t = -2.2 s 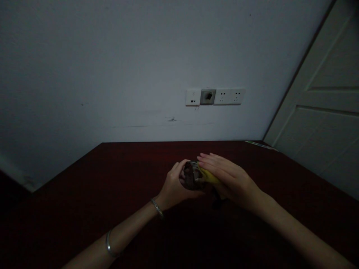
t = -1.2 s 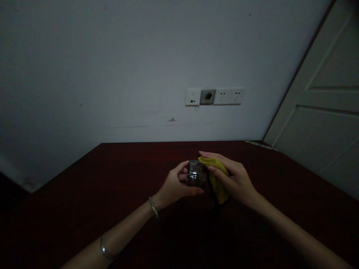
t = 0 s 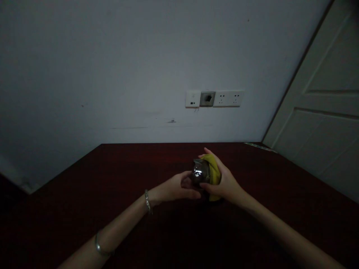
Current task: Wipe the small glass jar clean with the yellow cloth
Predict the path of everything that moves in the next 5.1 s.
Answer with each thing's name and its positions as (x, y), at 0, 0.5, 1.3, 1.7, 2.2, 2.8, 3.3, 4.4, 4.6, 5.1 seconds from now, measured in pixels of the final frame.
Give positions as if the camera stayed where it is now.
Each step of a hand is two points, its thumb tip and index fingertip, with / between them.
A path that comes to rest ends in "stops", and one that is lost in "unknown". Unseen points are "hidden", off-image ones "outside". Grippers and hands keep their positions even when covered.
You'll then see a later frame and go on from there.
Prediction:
small glass jar: (200, 173) (196, 177) (191, 174) (189, 173) (191, 176) (187, 171) (190, 178) (190, 181) (189, 181) (189, 173)
yellow cloth with dark trim: (214, 175) (210, 177) (207, 183) (209, 189) (210, 179) (211, 184) (204, 175) (205, 183) stops
left hand: (202, 198)/(203, 178) (204, 202)/(201, 169) (202, 195)/(191, 162) (202, 194)/(191, 163) (199, 198)/(192, 163) (197, 191)/(188, 161) (200, 200)/(194, 162) (200, 196)/(197, 166) (199, 195)/(195, 166) (198, 188)/(192, 163)
right hand: (201, 184)/(205, 150) (196, 185)/(200, 153) (205, 177)/(196, 158) (206, 187)/(196, 169) (209, 171)/(200, 155) (212, 174)/(202, 159) (199, 182)/(194, 161) (203, 185)/(187, 175) (201, 186)/(188, 175) (200, 187)/(186, 177)

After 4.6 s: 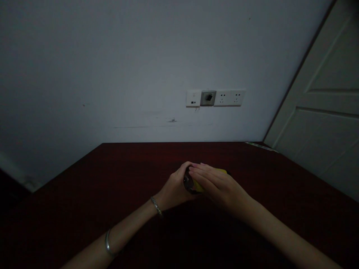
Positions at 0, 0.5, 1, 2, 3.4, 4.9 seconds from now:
small glass jar: (189, 181) (188, 173) (188, 168) (189, 173) (191, 182) hidden
left hand: (199, 194)/(195, 166) (198, 188)/(192, 163) (190, 180)/(186, 159) (202, 192)/(193, 168) (201, 205)/(198, 168) unknown
right hand: (201, 185)/(188, 175) (200, 187)/(186, 176) (197, 190)/(186, 180) (203, 185)/(193, 171) (205, 182)/(193, 170) (196, 199)/(184, 191)

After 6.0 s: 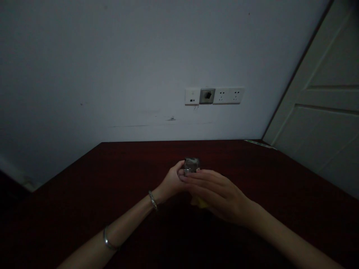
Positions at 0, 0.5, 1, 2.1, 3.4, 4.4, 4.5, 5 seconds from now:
small glass jar: (191, 167) (192, 177) (193, 175) (193, 173) (190, 171) (189, 172) (189, 172) (189, 177)
yellow cloth with dark trim: (202, 200) (208, 176) (206, 173) (210, 178) (211, 178) (221, 171) (222, 167) (205, 171)
left hand: (198, 182)/(193, 165) (203, 198)/(198, 176) (203, 190)/(199, 180) (204, 198)/(191, 160) (200, 191)/(184, 157) (199, 190)/(184, 157) (199, 190)/(184, 157) (201, 194)/(190, 160)
right hand: (200, 196)/(186, 185) (201, 182)/(194, 158) (193, 198)/(196, 154) (201, 169)/(198, 150) (205, 173)/(197, 158) (215, 164)/(207, 151) (217, 159)/(211, 147) (206, 173)/(194, 162)

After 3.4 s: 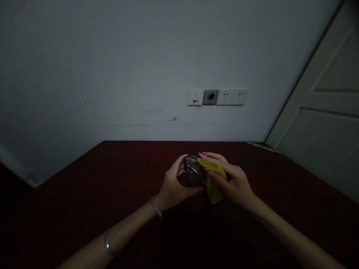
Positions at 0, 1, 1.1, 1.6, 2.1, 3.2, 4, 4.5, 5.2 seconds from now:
yellow cloth with dark trim: (214, 179) (225, 171) (226, 167) (209, 171) (200, 178) (199, 176) (212, 168) (202, 168) (213, 166)
left hand: (203, 191)/(187, 156) (202, 190)/(187, 157) (202, 190)/(187, 157) (204, 194)/(193, 159) (200, 191)/(189, 160) (198, 188)/(191, 159) (198, 189)/(185, 159) (202, 188)/(187, 157) (207, 198)/(192, 158)
right hand: (208, 173)/(201, 158) (219, 164)/(211, 150) (222, 158)/(215, 147) (209, 173)/(198, 161) (204, 181)/(192, 170) (200, 178)/(189, 171) (206, 161)/(197, 152) (203, 171)/(191, 161) (204, 161)/(195, 154)

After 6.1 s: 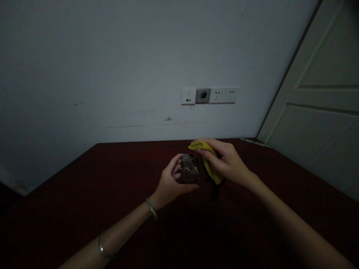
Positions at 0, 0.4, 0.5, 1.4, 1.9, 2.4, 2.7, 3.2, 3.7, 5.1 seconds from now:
small glass jar: (189, 169) (185, 164) (184, 164) (185, 170) (185, 164) (184, 160) (184, 160) (185, 161) (183, 165) (185, 162)
yellow cloth with dark trim: (209, 161) (199, 161) (198, 159) (191, 165) (202, 162) (211, 165) (203, 163) (208, 162) (190, 168) (206, 166)
left hand: (199, 189)/(185, 156) (195, 178)/(179, 152) (194, 176)/(179, 153) (197, 181)/(184, 155) (194, 176)/(184, 156) (193, 172)/(182, 154) (192, 171)/(181, 153) (195, 174)/(182, 155) (196, 178)/(182, 155) (194, 172)/(184, 158)
right hand: (200, 152)/(193, 145) (196, 159)/(185, 150) (195, 161)/(185, 151) (194, 169)/(181, 163) (198, 156)/(188, 148) (201, 154)/(193, 149) (198, 159)/(188, 151) (203, 155)/(193, 149) (193, 171)/(181, 166) (202, 159)/(188, 153)

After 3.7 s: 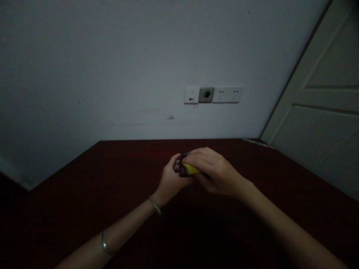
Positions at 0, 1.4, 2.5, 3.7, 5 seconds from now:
yellow cloth with dark trim: (192, 170) (208, 167) (206, 172) (200, 176) (195, 161)
left hand: (198, 179)/(183, 155) (195, 173)/(185, 158) (198, 174)/(185, 161) (199, 181)/(186, 162) (192, 165)/(190, 163)
right hand: (195, 172)/(183, 167) (204, 161)/(190, 154) (200, 169)/(189, 167) (195, 175)/(186, 174) (187, 187)/(186, 142)

